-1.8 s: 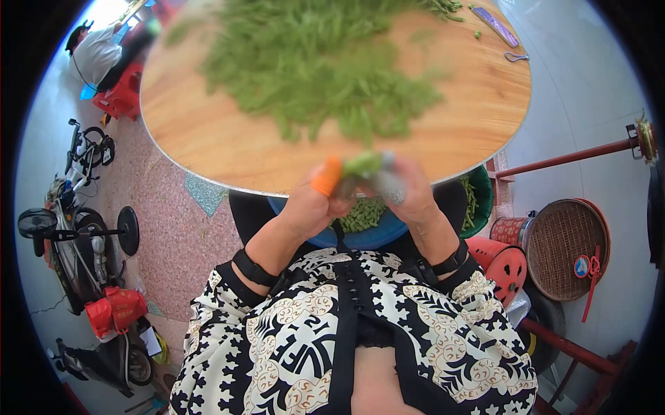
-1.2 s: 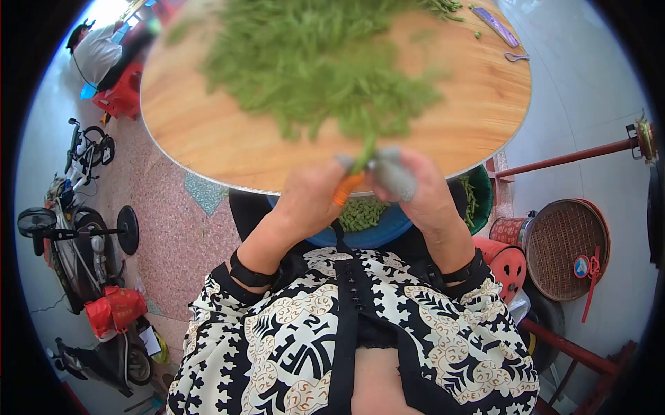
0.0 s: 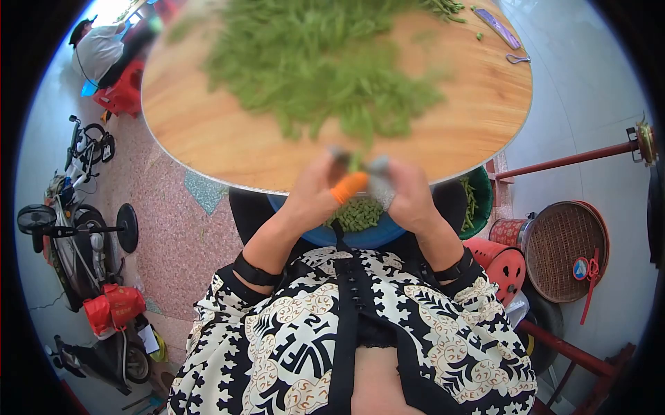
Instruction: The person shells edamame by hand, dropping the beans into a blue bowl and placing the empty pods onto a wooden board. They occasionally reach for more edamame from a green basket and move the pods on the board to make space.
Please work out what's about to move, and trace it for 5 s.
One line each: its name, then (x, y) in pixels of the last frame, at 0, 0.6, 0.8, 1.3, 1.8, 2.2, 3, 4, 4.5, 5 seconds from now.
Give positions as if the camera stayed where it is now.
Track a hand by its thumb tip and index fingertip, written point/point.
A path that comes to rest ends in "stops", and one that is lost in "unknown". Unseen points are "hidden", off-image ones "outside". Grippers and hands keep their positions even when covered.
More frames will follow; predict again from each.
handful of green edamame pods: (356, 164) (362, 167) (364, 170) (360, 173) (366, 174) (356, 171) (383, 158) (369, 172) (460, 189) hidden
left hand: (364, 171)/(360, 164) (356, 181)/(345, 168) (363, 182)/(361, 170) (360, 174)/(364, 177) (356, 181)/(352, 169) (350, 171)/(359, 170) (345, 166)/(352, 160) (366, 177)/(367, 173) (359, 223)/(370, 221) (292, 128)/(273, 125)
right hand: (367, 182)/(362, 175) (375, 170)/(369, 167) (378, 172)/(372, 169) (370, 188)/(366, 178) (380, 189)/(377, 179) (371, 191)/(364, 178) (411, 153)/(401, 149) (374, 189)/(370, 175) (460, 195)/(460, 186) (482, 190)/(480, 180)

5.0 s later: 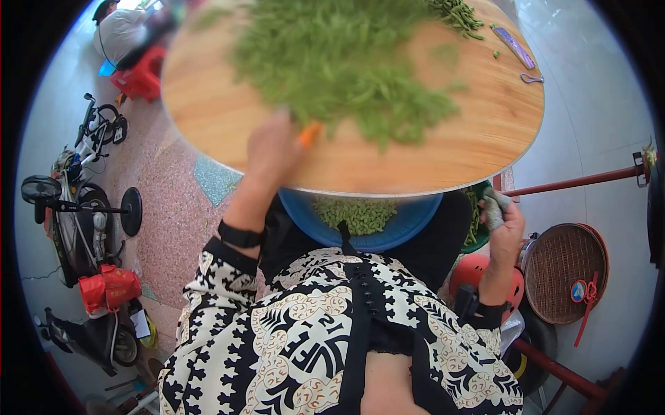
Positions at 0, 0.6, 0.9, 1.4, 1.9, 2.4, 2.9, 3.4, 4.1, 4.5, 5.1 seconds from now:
handful of green edamame pods: (299, 119) (352, 145) (354, 151) (359, 156) (361, 163) (372, 162) (369, 181) (373, 192) (386, 202) (371, 184) (376, 183)
left hand: (313, 125)/(295, 121) (343, 153)/(346, 142) (349, 165)/(341, 152) (351, 173)/(339, 161) (365, 183)/(353, 173) (362, 165)/(364, 163) (363, 181)/(370, 186) (373, 200)/(376, 203) (376, 221)/(381, 208) (371, 192)/(379, 192) (371, 197)/(358, 191)
right hand: (489, 201)/(488, 191) (366, 158)/(358, 151) (366, 164)/(359, 156) (365, 169)/(359, 163) (367, 171)/(364, 167) (374, 172)/(370, 170) (383, 194)/(382, 191) (390, 208)/(389, 196) (400, 206)/(397, 202) (388, 208)/(385, 196) (389, 194)/(382, 190)

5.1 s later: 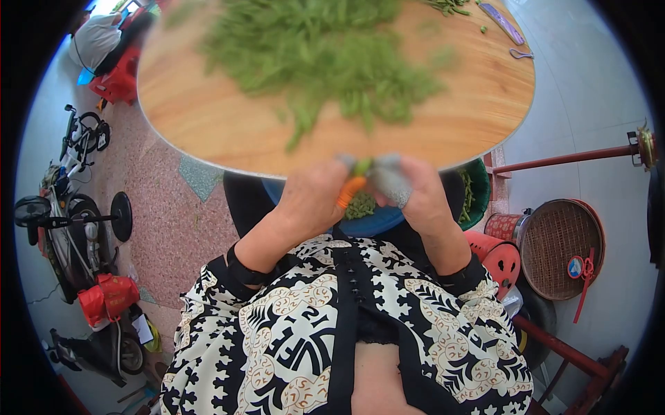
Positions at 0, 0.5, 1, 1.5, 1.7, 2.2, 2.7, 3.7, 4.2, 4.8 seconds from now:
handful of green edamame pods: (362, 167) (360, 172) (355, 169) (359, 178) (362, 184) (361, 190) (483, 187) hidden hidden hidden
handful of green edamame pods: hidden hidden hidden hidden hidden hidden (305, 121) (307, 117) (339, 136) (344, 146)
left hand: (358, 183)/(343, 177) (360, 189)/(344, 181) (355, 175)/(355, 178) (352, 184)/(364, 183) (353, 187)/(360, 186) (352, 196)/(367, 190) (321, 132)/(306, 125) (308, 132)/(307, 117) (332, 149)/(331, 133) (337, 162)/(330, 148)
right hand: (376, 179)/(369, 175) (368, 179)/(364, 177) (369, 189)/(365, 181) (377, 201)/(373, 188) (380, 201)/(376, 188) (376, 207)/(373, 195) (496, 193)/(497, 187) (357, 144)/(346, 145) stops

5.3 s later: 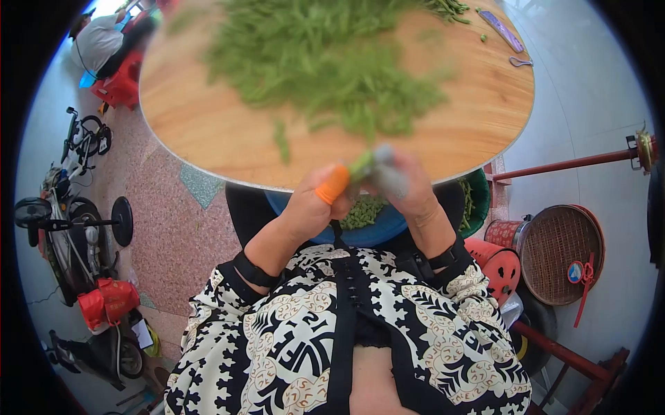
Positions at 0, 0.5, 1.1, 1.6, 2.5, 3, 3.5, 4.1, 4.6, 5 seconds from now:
handful of green edamame pods: (361, 165) (354, 160) (334, 158) (353, 171) (351, 171) (352, 168) (355, 172) (480, 205) hidden hidden
handful of green edamame pods: hidden hidden hidden hidden hidden hidden hidden hidden (280, 146) (294, 139)
left hand: (343, 168)/(360, 189) (354, 167)/(352, 163) (329, 138)/(335, 148) (349, 180)/(346, 173) (360, 185)/(360, 185) (354, 172)/(361, 169) (342, 175)/(359, 173) (341, 205)/(354, 193) (276, 150)/(276, 141) (292, 145)/(293, 146)
right hand: (373, 170)/(363, 166) (363, 174)/(359, 174) (367, 161)/(360, 148) (366, 177)/(360, 175) (367, 176)/(366, 180) (366, 173)/(359, 168) (374, 177)/(369, 171) (496, 205)/(494, 199) (412, 185)/(406, 173) (351, 173)/(341, 159)

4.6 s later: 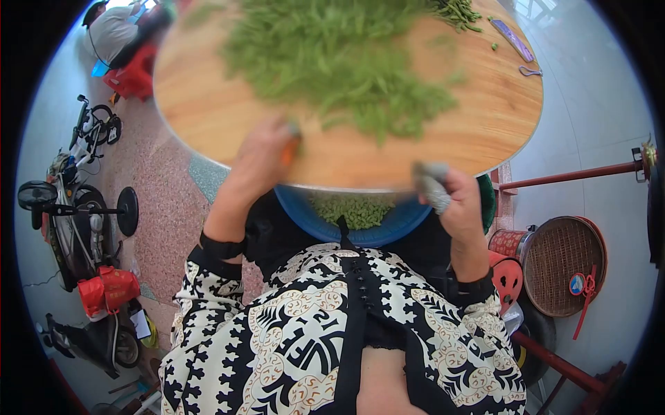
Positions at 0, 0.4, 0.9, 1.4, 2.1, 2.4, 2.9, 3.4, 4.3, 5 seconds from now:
handful of green edamame pods: (294, 140) (309, 134) (347, 145) (342, 151) (354, 163) (345, 157) (347, 150) (344, 150) (352, 131) (348, 126)
left hand: (290, 144)/(291, 135) (308, 139)/(308, 140) (334, 150)/(332, 146) (349, 166)/(333, 148) (340, 162)/(347, 182) (346, 172)/(338, 155) (342, 170)/(335, 157) (343, 165)/(329, 158) (343, 118)/(357, 149) (349, 137)/(355, 138)
right hand: (421, 183)/(416, 172) (364, 168)/(354, 154) (358, 157)/(352, 154) (354, 155)/(351, 153) (359, 168)/(355, 166) (367, 160)/(360, 164) (355, 161)/(349, 158) (359, 154)/(355, 151) (365, 137)/(362, 141) (365, 143)/(363, 136)

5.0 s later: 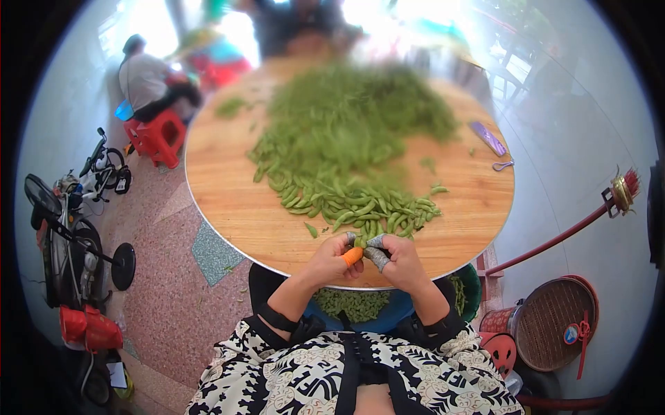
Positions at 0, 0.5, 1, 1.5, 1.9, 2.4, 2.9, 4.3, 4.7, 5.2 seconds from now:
handful of green edamame pods: (361, 242) (365, 241) (372, 246) (367, 255) (369, 270) (373, 287) (445, 291) hidden hidden hidden
left hand: (362, 249)/(365, 250) (363, 245)/(367, 244) (370, 259)/(371, 256) (367, 262)/(374, 259) (371, 277)/(371, 268) (368, 291)/(364, 284) (370, 311)/(375, 307) (365, 270)/(363, 266) (370, 277)/(362, 270) (362, 262)/(370, 273)
right hand: (373, 254)/(371, 249) (375, 243)/(373, 246) (376, 254)/(374, 253) (380, 262)/(378, 257) (386, 276)/(384, 272) (388, 293)/(389, 288) (451, 295)/(451, 294) (380, 269)/(376, 269) (378, 268)/(375, 268) (382, 273)/(378, 267)

